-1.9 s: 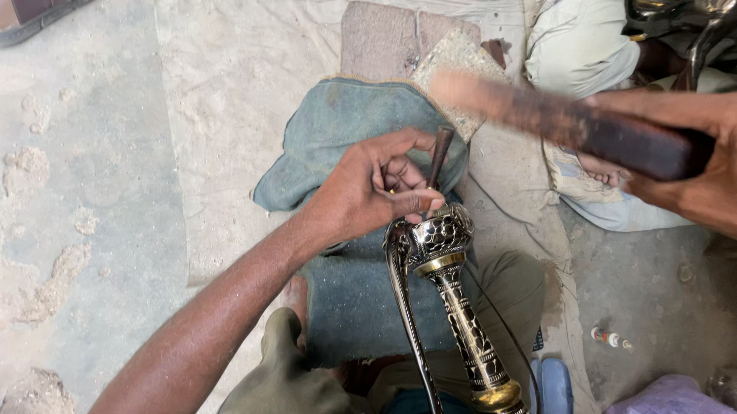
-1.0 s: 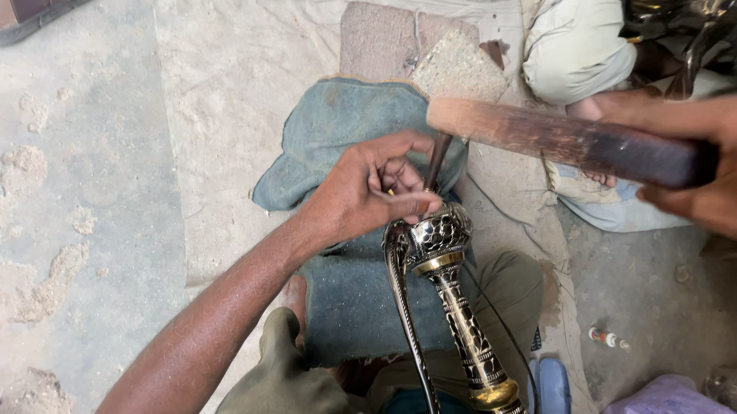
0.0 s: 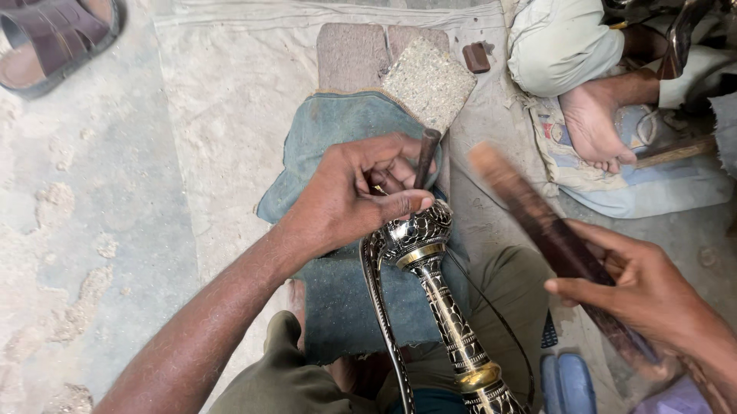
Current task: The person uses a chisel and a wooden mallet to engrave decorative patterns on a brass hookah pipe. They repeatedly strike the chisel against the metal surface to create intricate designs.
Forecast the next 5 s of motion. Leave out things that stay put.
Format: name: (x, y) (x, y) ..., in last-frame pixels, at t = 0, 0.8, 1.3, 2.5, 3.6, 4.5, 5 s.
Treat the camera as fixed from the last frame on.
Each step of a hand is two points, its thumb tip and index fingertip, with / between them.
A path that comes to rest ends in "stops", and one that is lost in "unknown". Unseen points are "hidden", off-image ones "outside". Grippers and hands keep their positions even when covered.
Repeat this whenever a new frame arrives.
small steel chisel: (425, 160) (461, 176) (467, 177) (431, 146) (396, 118) (461, 237) (461, 237)
flat wooden mallet: (561, 247) (567, 209) (630, 169) (642, 187) (570, 165) (551, 285) (541, 277)
left hand: (426, 204)/(430, 171) (452, 207)/(469, 167) (445, 211)/(466, 167) (431, 187)/(431, 143) (407, 168)/(403, 128) (457, 261)/(455, 235) (453, 260)/(463, 230)
right hand: (569, 274)/(567, 219) (559, 273)/(574, 238) (572, 268)/(588, 243) (573, 245)/(591, 236) (554, 260)/(546, 203) (555, 339)/(577, 309) (563, 336)/(584, 315)

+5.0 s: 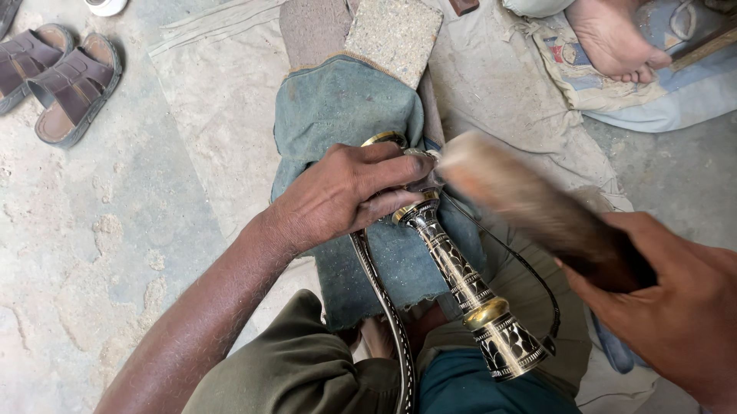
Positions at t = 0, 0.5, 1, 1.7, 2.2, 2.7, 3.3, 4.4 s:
small steel chisel: (426, 179) (427, 179) (419, 182) (419, 188) (422, 192) (429, 197) (433, 201) (367, 136)
flat wooden mallet: (547, 213) (637, 201) (547, 208) (542, 205) (535, 208) (700, 248) (696, 244) (513, 200)
left hand: (421, 204)/(428, 172) (419, 204)/(431, 170) (419, 204)/(430, 171) (418, 208)/(419, 181) (422, 212)/(421, 185) (419, 218)/(422, 189) (422, 219)/(427, 197) (374, 173)/(376, 129)
right hand: (582, 273)/(603, 246) (586, 258)/(606, 242) (588, 255)/(612, 244) (588, 245)/(614, 226) (582, 262)/(604, 232) (576, 257)/(605, 249) (585, 257)/(606, 240) (546, 253)/(569, 231)

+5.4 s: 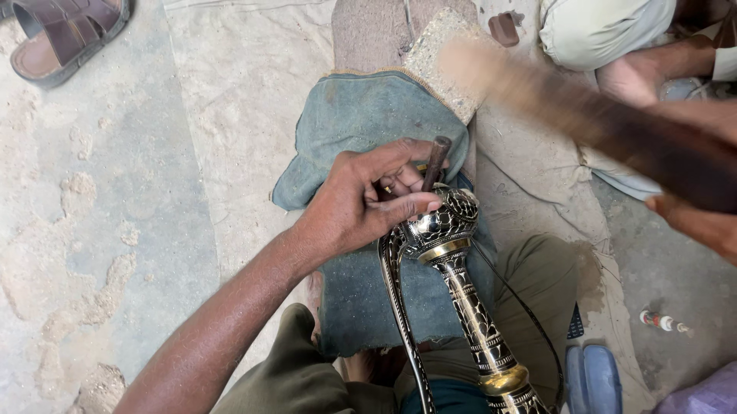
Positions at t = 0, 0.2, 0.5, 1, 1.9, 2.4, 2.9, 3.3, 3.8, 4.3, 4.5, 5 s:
small steel chisel: (435, 164) (437, 164) (439, 164) (437, 173) (429, 169) (432, 172) (430, 175) (433, 173) (432, 182) (431, 179) (427, 188) (435, 183)
flat wooden mallet: (599, 124) (706, 83) (600, 159) (601, 151) (605, 148) (617, 138) (603, 152) (699, 84) (601, 193) (686, 120) (590, 155) (718, 90)
left hand: (437, 205)/(442, 151) (434, 205)/(440, 153) (439, 206)/(446, 154) (436, 214)/(441, 162) (430, 210)/(433, 160) (434, 213)/(440, 162) (430, 215)/(437, 161) (429, 217)/(440, 160) (431, 221)/(438, 170) (428, 216)/(436, 168) (431, 221)/(434, 180) (439, 219)/(434, 188)
right hand: (640, 180)/(641, 171) (640, 179)/(644, 172) (641, 180)/(649, 174) (636, 182)/(651, 180) (651, 203)/(678, 210) (642, 199)/(662, 194) (648, 205)/(657, 184) (650, 217)/(650, 183) (629, 250)/(624, 189) (624, 224)/(637, 221) (645, 216)/(652, 175) (609, 212)/(626, 165)

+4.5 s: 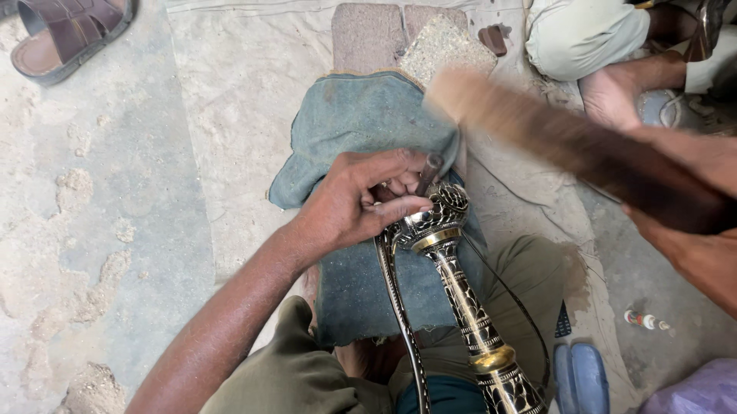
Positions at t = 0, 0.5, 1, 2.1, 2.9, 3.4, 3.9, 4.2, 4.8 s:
small steel chisel: (427, 176) (435, 172) (232, 298) (522, 202) (512, 217) (516, 215) (511, 214) (505, 217) (502, 220)
flat wooden mallet: (582, 149) (695, 84) (540, 231) (540, 262) (522, 221) (550, 226) (505, 235) (557, 234) (500, 243)
left hand: (431, 207)/(433, 168) (438, 206)/(433, 177) (235, 302)/(251, 305) (511, 225)/(528, 193) (497, 238)/(522, 218) (503, 234)/(527, 211) (498, 233)/(524, 209) (491, 232)/(514, 210) (491, 235)/(515, 214)
right hand: (635, 206)/(640, 167) (600, 202)/(615, 157) (515, 253)/(523, 241) (510, 299)/(521, 285) (520, 258)/(531, 249) (513, 256)/(522, 246) (515, 258)/(524, 248) (517, 258)/(530, 247) (509, 269)/(522, 257)

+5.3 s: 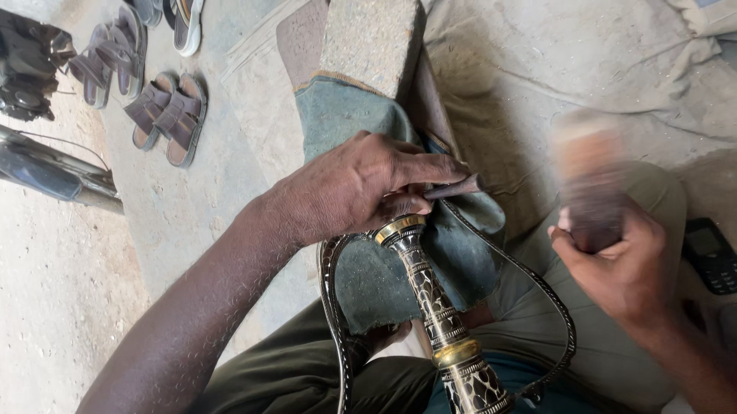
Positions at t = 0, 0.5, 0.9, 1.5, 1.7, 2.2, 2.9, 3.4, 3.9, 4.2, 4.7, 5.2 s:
small steel chisel: (451, 189) (442, 161) (450, 160) (455, 158) (450, 162) (450, 165) (395, 130) (397, 132) (398, 137) (397, 127) stops
flat wooden mallet: (591, 184) (661, 178) (676, 173) (673, 173) (670, 157) (649, 140) (689, 154) (588, 85) (559, 70) (565, 71) (546, 67) (556, 66)
left hand: (433, 210)/(471, 174) (432, 200)/(456, 152) (438, 199)/(471, 150) (437, 197)/(465, 144) (436, 201)/(455, 156) (435, 195)/(464, 151) (401, 172)/(398, 136) (403, 169)/(400, 114) (401, 169)/(400, 130) (400, 167)/(398, 120) stops
right hand: (560, 230)/(574, 212) (564, 223)/(584, 217) (584, 208)/(604, 197) (587, 205)/(606, 184) (574, 211)/(586, 194) (577, 219)/(591, 204) (610, 229)/(630, 157) (635, 178)/(622, 72) (602, 166)/(572, 75) (613, 163)/(575, 70) (596, 163)/(570, 67) (593, 165)/(565, 78)

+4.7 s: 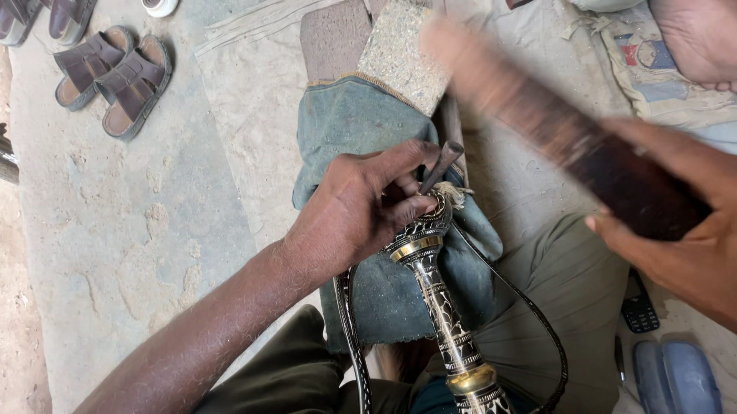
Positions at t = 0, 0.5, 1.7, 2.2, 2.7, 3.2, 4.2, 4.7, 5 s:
small steel chisel: (440, 167) (437, 163) (416, 159) (411, 159) (409, 161) (417, 158) (426, 167) (423, 143) (420, 145)
flat wooden mallet: (567, 132) (576, 133) (625, 88) (617, 58) (503, 93) (605, 68) (509, 124) (687, 173) (729, 106)
left hand: (432, 203)/(441, 157) (429, 204)/(437, 157) (420, 199)/(410, 164) (419, 199)/(408, 159) (417, 200)/(414, 153) (419, 201)/(416, 155) (417, 198)/(421, 157) (426, 192)/(426, 136) (431, 187)/(425, 148)
right hand: (595, 222)/(588, 137) (593, 223)/(582, 146) (605, 178)/(598, 92) (585, 146)/(584, 59) (605, 161)/(569, 110) (582, 152)/(569, 81) (553, 185)/(547, 111) (543, 255)/(559, 226) (633, 222)/(651, 187)

